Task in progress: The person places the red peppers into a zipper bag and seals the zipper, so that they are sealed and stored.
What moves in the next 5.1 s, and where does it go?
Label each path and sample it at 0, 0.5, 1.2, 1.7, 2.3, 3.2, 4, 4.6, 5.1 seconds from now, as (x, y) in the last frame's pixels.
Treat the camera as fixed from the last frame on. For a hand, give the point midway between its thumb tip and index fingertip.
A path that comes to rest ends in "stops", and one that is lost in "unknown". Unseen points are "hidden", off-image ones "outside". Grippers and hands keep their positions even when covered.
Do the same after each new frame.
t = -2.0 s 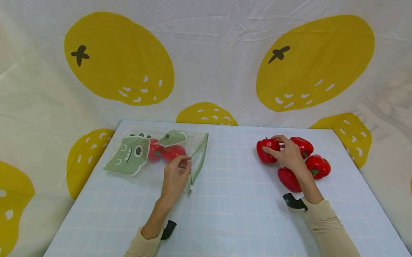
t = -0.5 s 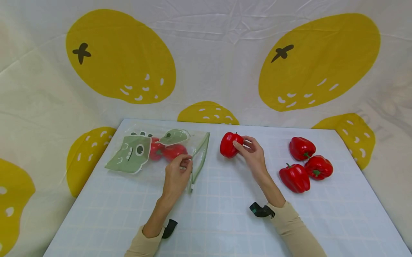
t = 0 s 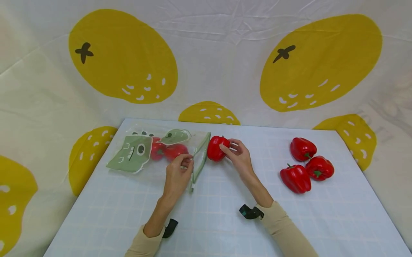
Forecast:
red bell pepper: (218, 148) (209, 151) (202, 152) (197, 153) (193, 149) (187, 149) (182, 146) (187, 147) (187, 147)
red bell pepper: (176, 153) (176, 153) (176, 153) (176, 153) (170, 153) (165, 154) (161, 156) stops
red bell pepper: (156, 148) (156, 148) (156, 148) (156, 148) (152, 148) (146, 148) hidden hidden hidden
right hand: (225, 144) (216, 146) (208, 148) (203, 148) (202, 149) (195, 149) (191, 149) (198, 152) (205, 154)

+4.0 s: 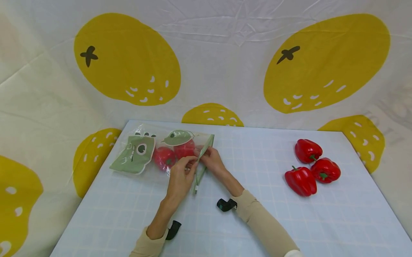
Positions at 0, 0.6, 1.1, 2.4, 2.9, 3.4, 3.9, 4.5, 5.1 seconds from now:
right hand: (194, 151) (201, 154) (208, 156) (247, 156) (261, 157) (280, 162) (293, 171) (297, 177) (300, 178)

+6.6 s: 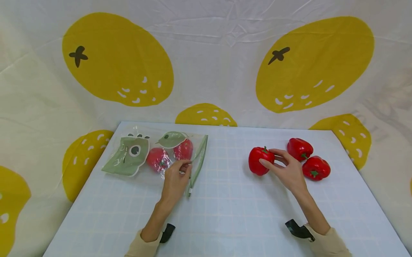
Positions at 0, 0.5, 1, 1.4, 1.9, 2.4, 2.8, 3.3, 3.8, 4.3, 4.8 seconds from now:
red bell pepper: (183, 149) (183, 149) (183, 149) (183, 149) (183, 149) (183, 149) (183, 149) (179, 150) (175, 149) (174, 148) (170, 147)
red bell pepper: (261, 161) (248, 158) (233, 156) (221, 156) (209, 156) (201, 159) (196, 163) (193, 163) (189, 160) (186, 159) (180, 158)
right hand: (268, 156) (255, 152) (241, 151) (228, 152) (216, 152) (207, 154) (201, 158) (199, 158) (195, 156) (192, 158) (187, 158)

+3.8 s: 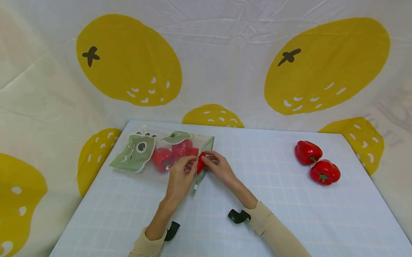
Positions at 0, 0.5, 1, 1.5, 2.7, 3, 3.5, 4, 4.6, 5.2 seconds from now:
red bell pepper: (182, 148) (180, 147) (177, 147) (173, 146) stops
red bell pepper: (196, 161) (193, 159) (186, 158) (181, 158) stops
right hand: (202, 157) (198, 158) (193, 158) (191, 158) (198, 156) (204, 155) (215, 153) (228, 150) (248, 146) (269, 143)

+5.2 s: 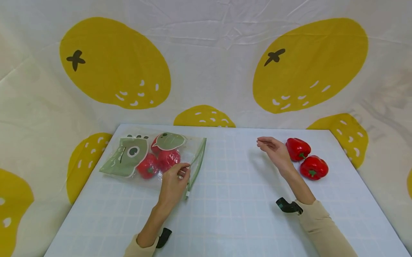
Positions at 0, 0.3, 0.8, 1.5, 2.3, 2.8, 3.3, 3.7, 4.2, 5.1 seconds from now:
red bell pepper: (297, 149) (297, 149) (297, 149) (296, 149) (295, 148) (289, 146) (275, 147) (264, 148) (250, 150) (226, 155)
right hand: (259, 141) (271, 139) (289, 137) (294, 146) (297, 147) (294, 144) (282, 143) (271, 145) (256, 147) (232, 153)

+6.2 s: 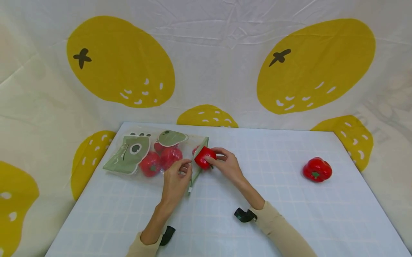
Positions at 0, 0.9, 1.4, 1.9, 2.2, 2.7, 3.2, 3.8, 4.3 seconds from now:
red bell pepper: (171, 158) (171, 158) (171, 158) (168, 158) (166, 158) (163, 158) stops
red bell pepper: (204, 157) (197, 154) (192, 152) (187, 152) (184, 152) (183, 151) stops
red bell pepper: (151, 164) (151, 164) (151, 164) (148, 165) (146, 165) (144, 167) stops
right hand: (208, 154) (201, 153) (198, 152) (192, 153) (190, 152) (187, 151) (191, 153) (199, 157) (211, 158)

